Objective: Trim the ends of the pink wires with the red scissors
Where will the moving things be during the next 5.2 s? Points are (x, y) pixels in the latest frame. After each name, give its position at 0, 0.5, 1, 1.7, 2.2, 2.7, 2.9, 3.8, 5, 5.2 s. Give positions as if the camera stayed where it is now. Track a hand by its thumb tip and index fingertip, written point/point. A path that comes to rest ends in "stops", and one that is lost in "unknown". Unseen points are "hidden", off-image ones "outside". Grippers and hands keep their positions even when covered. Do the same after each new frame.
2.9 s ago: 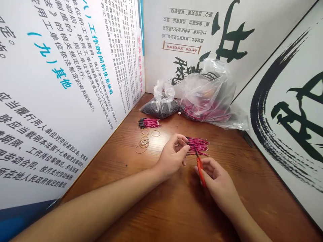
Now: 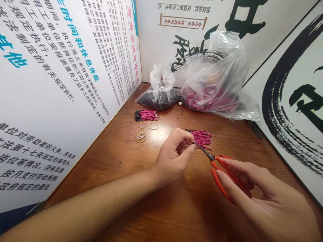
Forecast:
red-handled scissors: (223, 171) (222, 171) (223, 172) (222, 172) (224, 173) (223, 169) (217, 165) (200, 155) (192, 148) (192, 147)
pink wire with black tip: (195, 145) (195, 145) (196, 146) (195, 146) (197, 147) (199, 147) (196, 148) (179, 140) (175, 133) (175, 133)
left hand: (195, 145)/(193, 148) (196, 146)/(194, 149) (196, 146)/(195, 149) (196, 146)/(195, 149) (197, 147)/(196, 150) (196, 146)/(192, 149) (193, 142)/(190, 144) (181, 137)/(178, 137) (180, 132)/(179, 135) (179, 132)/(179, 136)
right hand: (219, 176)/(217, 163) (219, 174)/(217, 162) (220, 177)/(220, 164) (219, 175)/(220, 163) (220, 177)/(219, 166) (219, 172)/(220, 164) (212, 169)/(214, 163) (197, 159)/(198, 152) (191, 149)/(192, 142) (191, 150)/(192, 143)

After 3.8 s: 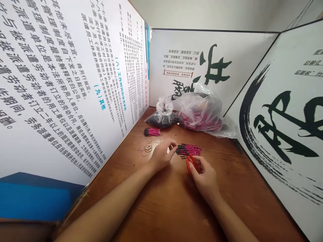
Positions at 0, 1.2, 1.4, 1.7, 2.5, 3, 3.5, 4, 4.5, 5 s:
red-handled scissors: (190, 161) (184, 155) (184, 154) (184, 155) (188, 153) (191, 151) (202, 146) (198, 146) (195, 148) (186, 155)
pink wire with black tip: (175, 149) (173, 144) (173, 144) (173, 144) (172, 144) (153, 130) hidden hidden hidden hidden
pink wire with black tip: hidden hidden hidden hidden hidden hidden hidden (189, 156) (186, 154) (182, 151)
left hand: (176, 146)/(175, 147) (176, 143)/(175, 146) (176, 143)/(175, 147) (176, 144)/(175, 147) (174, 142)/(172, 144) (148, 129)/(150, 130) (174, 146)/(176, 146) (182, 155)/(181, 157) (180, 154)/(182, 155) (184, 148)/(181, 148)
right hand: (188, 163)/(190, 159) (183, 156)/(185, 151) (184, 156)/(185, 152) (185, 157)/(186, 153) (187, 154)/(188, 151) (190, 151)/(188, 150) (201, 145)/(202, 144) (196, 148)/(197, 146) (192, 150)/(193, 147) (185, 155)/(186, 152)

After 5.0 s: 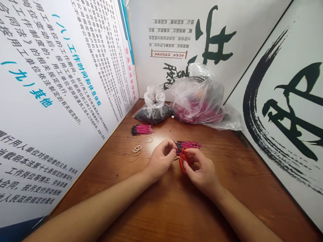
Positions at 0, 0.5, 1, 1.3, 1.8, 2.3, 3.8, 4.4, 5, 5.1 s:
red-handled scissors: (183, 159) (185, 155) (193, 162) (197, 160) (194, 162) (194, 163) (197, 164) stops
pink wire with black tip: (177, 155) (176, 153) (171, 157) (173, 149) stops
right hand: (181, 159)/(182, 154) (184, 158)/(185, 152) (192, 163)/(194, 155) (196, 165)/(195, 155) (193, 166)/(192, 158) (194, 167)/(193, 158) (198, 168)/(195, 159) stops

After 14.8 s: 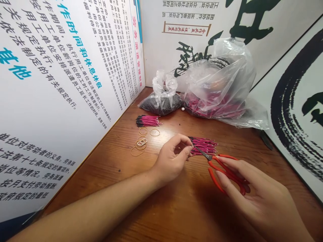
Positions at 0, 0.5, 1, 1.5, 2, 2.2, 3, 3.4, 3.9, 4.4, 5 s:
red-handled scissors: (220, 168) (219, 168) (219, 168) (223, 167) (219, 168) (218, 168) (211, 167) (204, 171) (205, 173) (205, 173) (213, 167)
pink wire with black tip: (190, 147) (190, 147) (190, 146) (190, 146) (188, 146) (187, 146) (186, 149) (181, 156) (180, 157) (180, 159) (184, 160)
left hand: (193, 147)/(192, 148) (193, 147)/(192, 148) (193, 147)/(192, 148) (193, 147)/(191, 148) (190, 143)/(186, 146) (190, 143)/(186, 146) (190, 143)/(183, 145) (186, 136)/(177, 142) (185, 137)/(177, 143) (183, 139)/(176, 144) (190, 146)/(183, 148)
right hand: (219, 174)/(214, 162) (218, 174)/(214, 162) (218, 173)/(214, 161) (223, 173)/(219, 160) (219, 173)/(215, 162) (217, 175)/(213, 162) (210, 170)/(207, 160) (204, 175)/(202, 169) (203, 177)/(202, 174) (202, 177)/(202, 174) (211, 172)/(211, 164)

